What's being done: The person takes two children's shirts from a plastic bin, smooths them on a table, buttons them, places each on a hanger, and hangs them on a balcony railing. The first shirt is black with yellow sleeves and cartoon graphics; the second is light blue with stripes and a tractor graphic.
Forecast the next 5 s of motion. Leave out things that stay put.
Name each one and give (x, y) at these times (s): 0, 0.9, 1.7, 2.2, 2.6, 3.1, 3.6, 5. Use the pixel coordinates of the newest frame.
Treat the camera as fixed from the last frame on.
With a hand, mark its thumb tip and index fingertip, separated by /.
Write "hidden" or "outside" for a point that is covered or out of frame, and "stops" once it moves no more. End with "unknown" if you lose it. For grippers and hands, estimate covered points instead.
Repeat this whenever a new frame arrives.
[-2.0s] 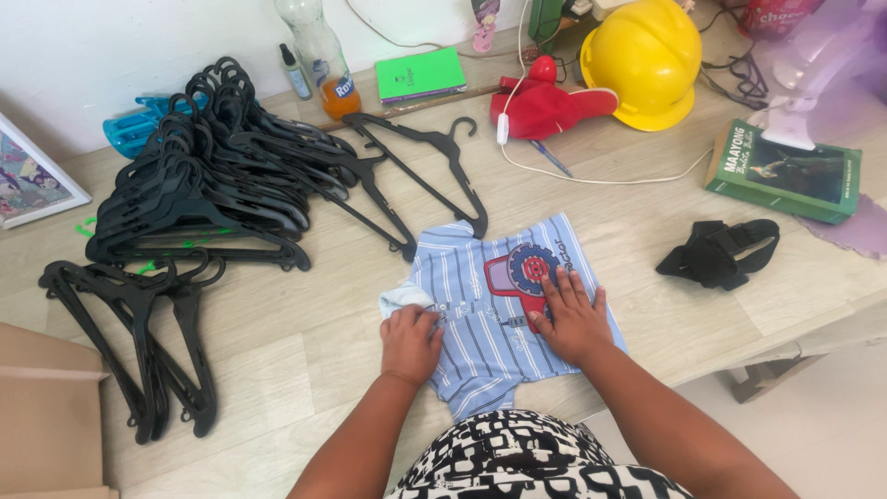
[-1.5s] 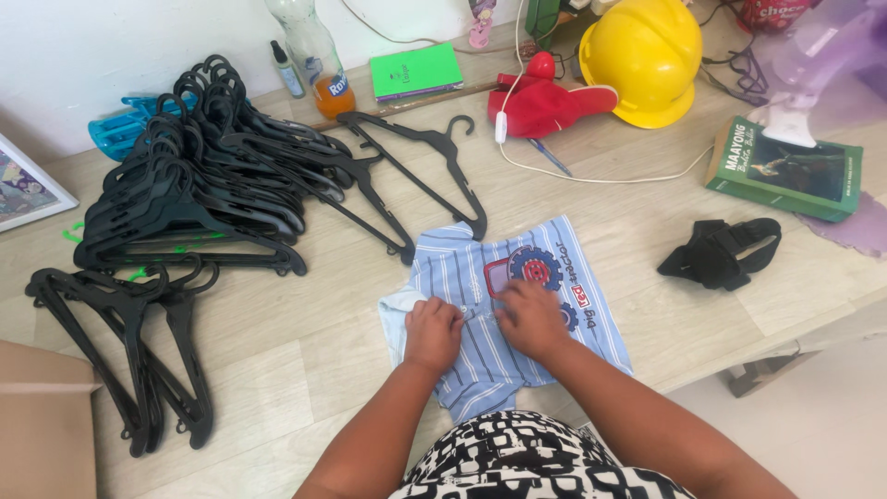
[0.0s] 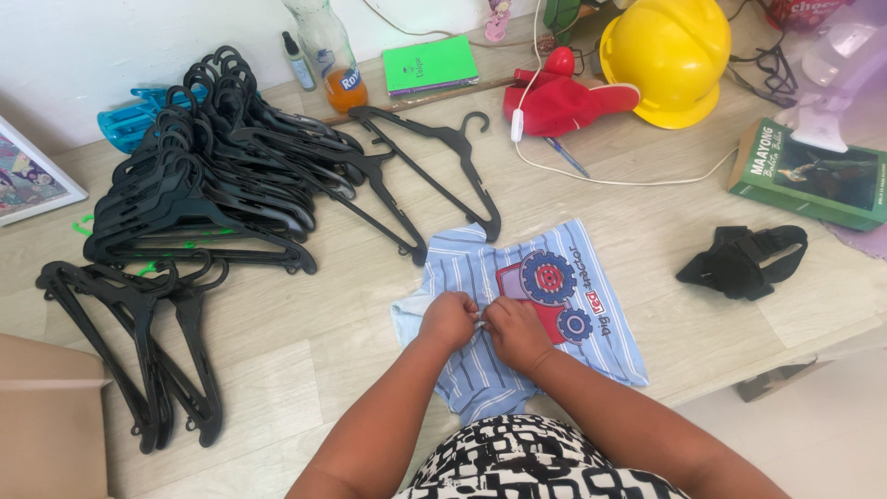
left hand: (474, 315)/(472, 314) (478, 315)/(466, 323) (482, 338)/(477, 323) (477, 327)/(471, 327) (475, 323)/(473, 328) (475, 323)/(472, 326) (474, 322)/(471, 324) (473, 368)/(462, 327)
right hand: (490, 327)/(487, 321) (487, 324)/(484, 317) (488, 326)/(483, 318) (494, 331)/(484, 325) (486, 331)/(484, 324) (487, 331)/(485, 322) (488, 328)/(483, 322) (547, 329)/(561, 290)

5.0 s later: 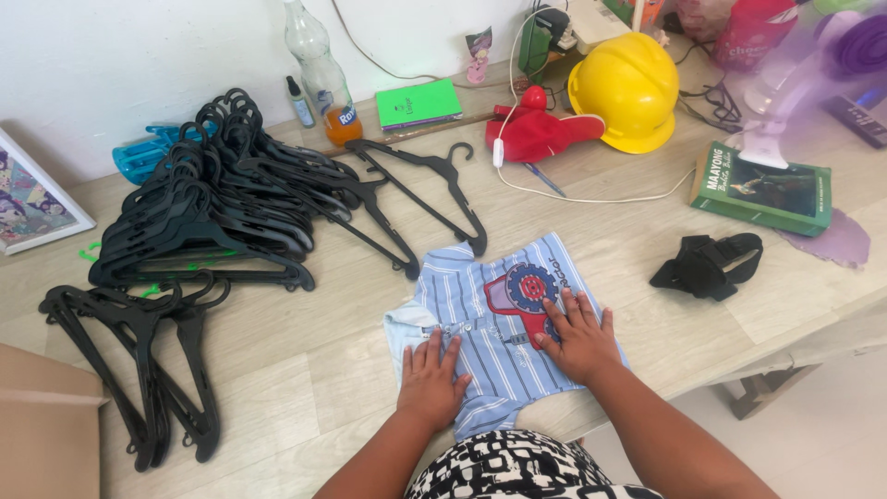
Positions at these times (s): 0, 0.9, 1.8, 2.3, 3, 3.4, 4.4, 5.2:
left hand: (467, 375)/(455, 336) (471, 355)/(460, 320) (478, 379)/(470, 335) (469, 383)/(467, 339) (465, 384)/(463, 339) (465, 384)/(463, 340) (458, 381)/(452, 341) (457, 386)/(447, 342)
right hand: (536, 336)/(547, 299) (520, 331)/(527, 296) (543, 344)/(558, 310) (542, 355)/(560, 323) (546, 357)/(561, 327) (546, 357)/(561, 328) (542, 351)/(557, 317) (495, 369)/(501, 326)

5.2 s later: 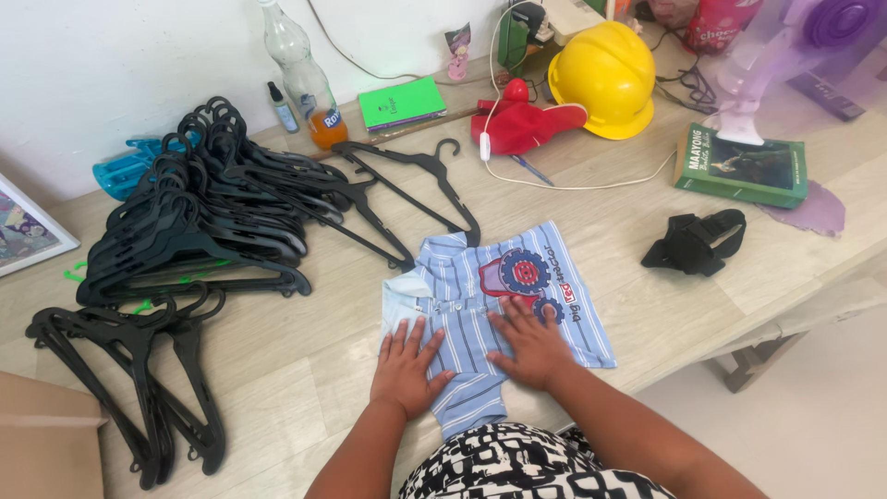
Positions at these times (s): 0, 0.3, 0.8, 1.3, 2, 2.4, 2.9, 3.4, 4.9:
light blue striped tractor shirt: (488, 319) (488, 318) (483, 329) (488, 346) (488, 346) (479, 350) (470, 355) (455, 353) (449, 357)
black plastic hanger: hidden hidden hidden hidden hidden hidden hidden (155, 361) (277, 313)
black plastic hanger: hidden hidden hidden hidden hidden hidden hidden (140, 360) (253, 316)
left hand: (453, 373)/(441, 331) (446, 372)/(433, 341) (432, 387)/(416, 371) (467, 370)/(458, 343) (455, 375)/(444, 333) (429, 384)/(416, 349) (361, 383)/(336, 359) (287, 385)/(251, 369) (377, 359)/(361, 349)
right hand: (489, 353)/(493, 312) (536, 317)/(546, 286) (545, 332)/(555, 332) (511, 337)/(511, 311) (524, 327)/(534, 287) (519, 320)/(529, 284) (440, 328)/(436, 296) (407, 338)/(401, 308) (350, 349)/(341, 345)

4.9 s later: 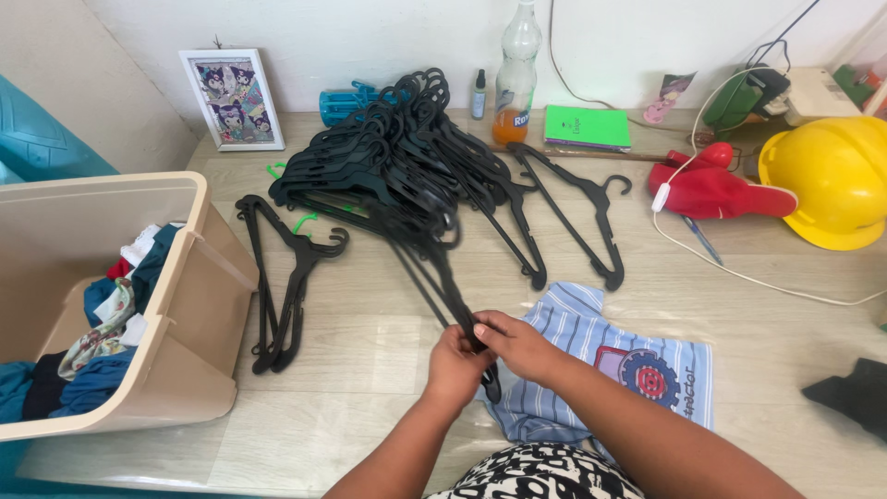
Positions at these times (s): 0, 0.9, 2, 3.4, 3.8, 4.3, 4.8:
light blue striped tractor shirt: (599, 371) (599, 371) (607, 389) (575, 318) (558, 324) (468, 297) (482, 324)
black plastic hanger: (432, 270) (519, 256) (623, 279) (671, 219) (643, 238) (590, 259) (547, 264)
black plastic hanger: (423, 263) (364, 240) (368, 267) stops
left hand: (495, 350)/(482, 334) (424, 317)/(404, 303) (511, 349)/(503, 339) (498, 245)/(510, 235) (484, 237)/(497, 244) (419, 198)/(427, 205) (463, 222)/(451, 232)
right hand: (478, 330)/(467, 323) (565, 327)/(555, 326) (632, 363)/(631, 343) (627, 281)/(624, 291) (622, 299)/(626, 295) (644, 306)/(639, 317) (618, 310)/(617, 318)

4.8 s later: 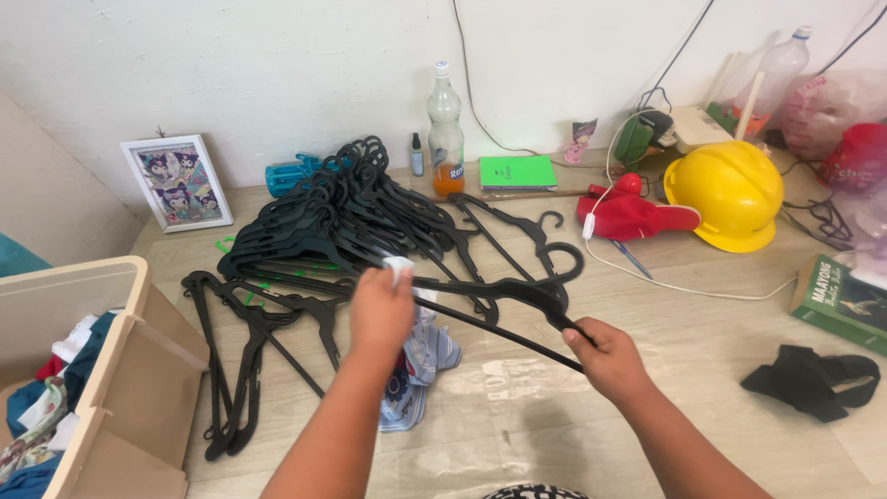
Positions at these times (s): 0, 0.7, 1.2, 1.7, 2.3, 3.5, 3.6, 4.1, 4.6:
light blue striped tractor shirt: (413, 358) (459, 368) (497, 342) (498, 360) (511, 359) (519, 353) (519, 352) (506, 353) (497, 352)
black plastic hanger: (492, 298) (499, 323) (514, 303) (531, 327) (489, 319) (493, 331) (488, 333) (480, 313) (477, 314)
left hand: (409, 270)/(400, 281) (506, 318)/(491, 297) (496, 298)/(492, 260) (515, 319)/(518, 287) (471, 327)/(474, 306) (477, 347)/(471, 327) (477, 343)/(469, 322) (465, 323)/(454, 302) (455, 313)/(454, 294)
right hand: (565, 333)/(566, 340) (537, 325)/(540, 323) (645, 292)/(660, 280) (530, 332)/(519, 323) (610, 311)/(600, 301) (601, 309)/(596, 290) (584, 317)/(581, 296) (546, 342)/(543, 324) (546, 317)/(546, 299)

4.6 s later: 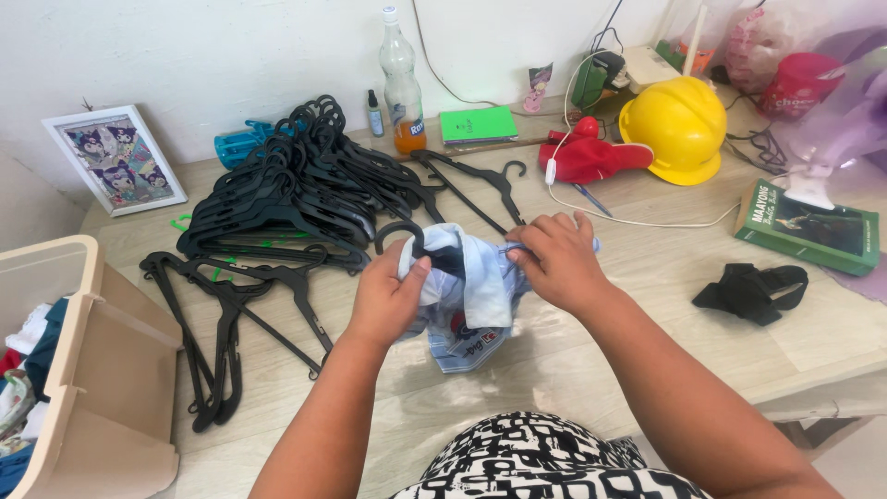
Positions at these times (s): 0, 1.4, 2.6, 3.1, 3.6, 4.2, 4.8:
light blue striped tractor shirt: (468, 294) (444, 313) (429, 322) (438, 377) outside outside outside
black plastic hanger: (446, 261) (441, 259) (415, 246) (406, 299) (324, 435) outside hidden
left hand: (425, 260)/(422, 243) (397, 288)/(389, 276) (274, 358)/(270, 363) (266, 489)/outside outside outside unknown
right hand: (513, 257)/(511, 240) (481, 262)/(480, 254) (478, 245)/(484, 238) (479, 285)/(463, 262) (417, 370)/(393, 358) outside outside

